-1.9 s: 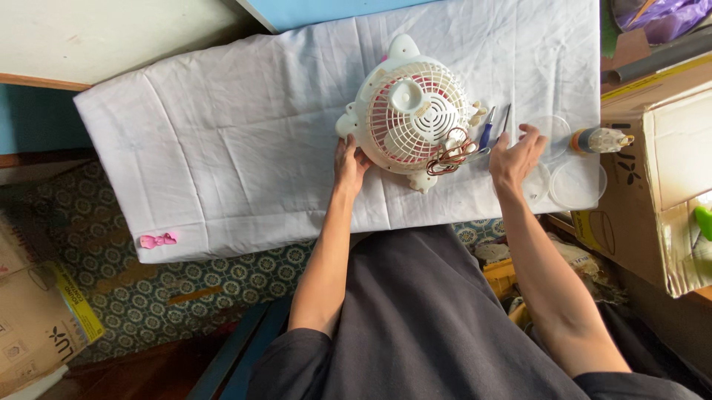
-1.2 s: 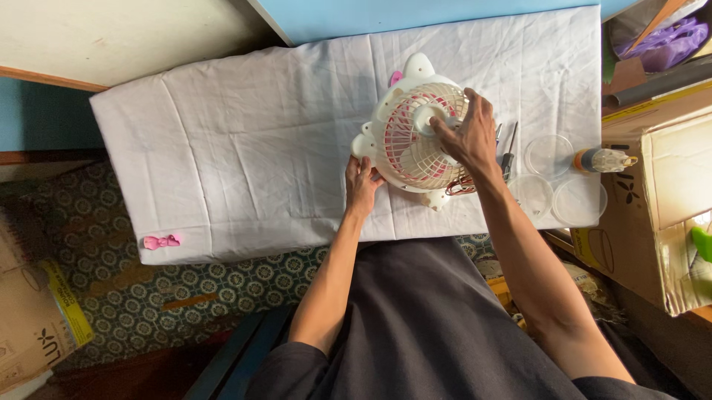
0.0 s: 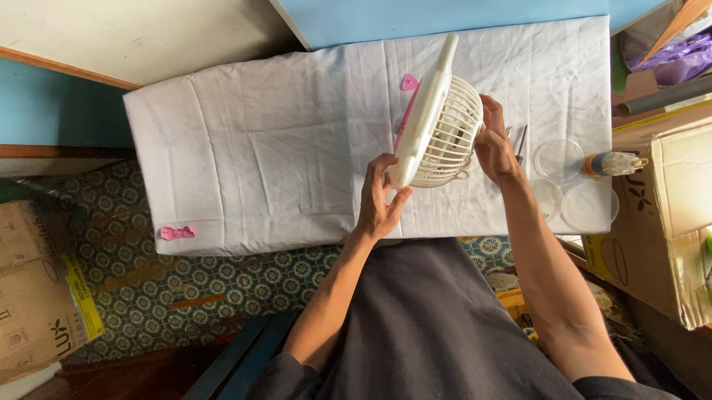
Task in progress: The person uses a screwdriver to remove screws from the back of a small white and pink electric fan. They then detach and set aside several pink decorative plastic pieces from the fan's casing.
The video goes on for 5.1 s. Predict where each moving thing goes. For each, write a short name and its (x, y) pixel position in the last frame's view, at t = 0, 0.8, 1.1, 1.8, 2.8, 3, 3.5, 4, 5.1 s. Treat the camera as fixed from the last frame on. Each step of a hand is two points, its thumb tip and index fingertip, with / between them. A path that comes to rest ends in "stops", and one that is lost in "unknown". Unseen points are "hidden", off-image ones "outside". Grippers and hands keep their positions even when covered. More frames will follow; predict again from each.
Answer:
white and pink electric fan: (436, 122) (439, 130) (441, 130) (444, 132) (451, 128) (449, 127) (448, 128) (445, 127) (441, 122)
left hand: (412, 186)/(397, 156) (425, 202)/(406, 158) (421, 162)/(411, 146) (436, 161)/(428, 131) (430, 159)/(449, 131) (436, 152)/(449, 142) (435, 192)/(445, 155) (432, 179)/(435, 139) (390, 181)/(391, 172)
right hand: (477, 140)/(479, 96) (458, 151)/(487, 107) (460, 151)/(484, 107) (456, 151)/(465, 140) (462, 148)/(470, 137) (461, 147)/(469, 136) (464, 145)/(472, 134) (467, 139)/(476, 130) (473, 90)/(483, 88)

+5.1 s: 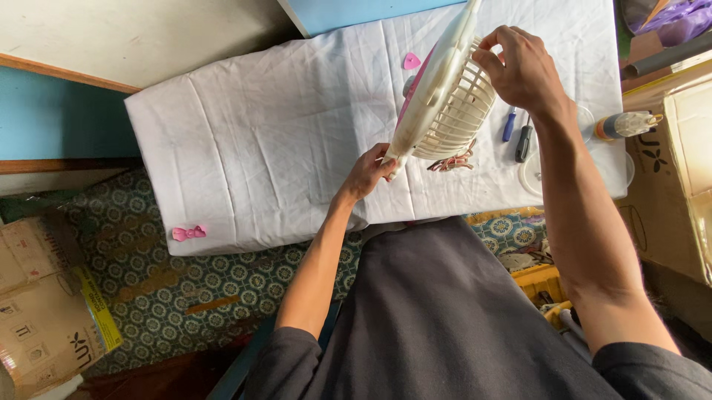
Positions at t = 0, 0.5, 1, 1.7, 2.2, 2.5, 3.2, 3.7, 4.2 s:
white and pink electric fan: (445, 93) (450, 90) (451, 83) (450, 86) (467, 96) (472, 102) (454, 130) (451, 134) (448, 147)
small pink triangular plastic piece: (411, 61) (411, 61) (411, 61) (411, 61) (411, 61) (411, 61) (411, 61) (411, 61) (425, 37)
left hand: (396, 160)/(397, 152) (403, 155)/(408, 156) (412, 143)/(414, 147) (410, 135)/(414, 143) (423, 153)/(422, 154) (430, 177)/(417, 159) (414, 190)/(406, 164) (402, 115)/(401, 104) (425, 59)/(411, 58)
right hand: (477, 53)/(487, 51) (497, 44)/(495, 23) (416, 157)/(434, 144) (434, 149)/(444, 145) (531, 88)/(488, 83) (540, 96)/(504, 83) (514, 108)/(494, 94) (505, 106)/(491, 91) (499, 104)/(494, 91)

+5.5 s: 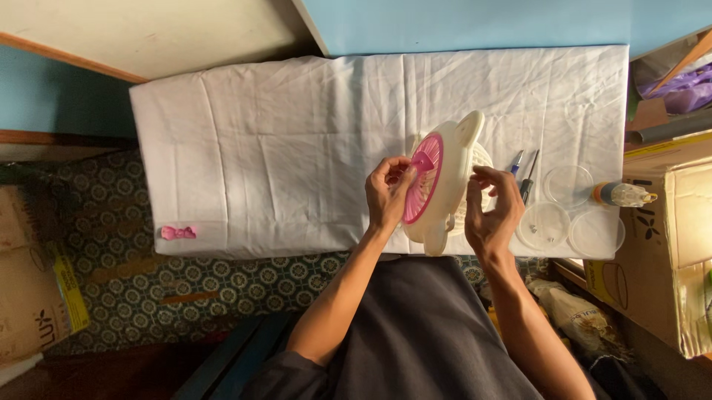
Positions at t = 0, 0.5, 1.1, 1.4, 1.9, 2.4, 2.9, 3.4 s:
small pink triangular plastic piece: (422, 162) (392, 249) (223, 292) (146, 287) (117, 286) (152, 265) (124, 254) (103, 244)
left hand: (414, 167)/(412, 162) (398, 226)/(397, 217) (269, 247)/(277, 242) (201, 252)/(210, 247) (181, 256)/(183, 248) (188, 252)/(188, 248) (165, 253)/(166, 250) (163, 248)/(168, 244)
right hand: (476, 180)/(478, 168) (414, 235)/(416, 226) (285, 257)/(285, 250) (218, 263)/(221, 253) (188, 262)/(194, 254) (209, 244)/(213, 242) (172, 240)/(179, 238) (155, 238)/(159, 234)

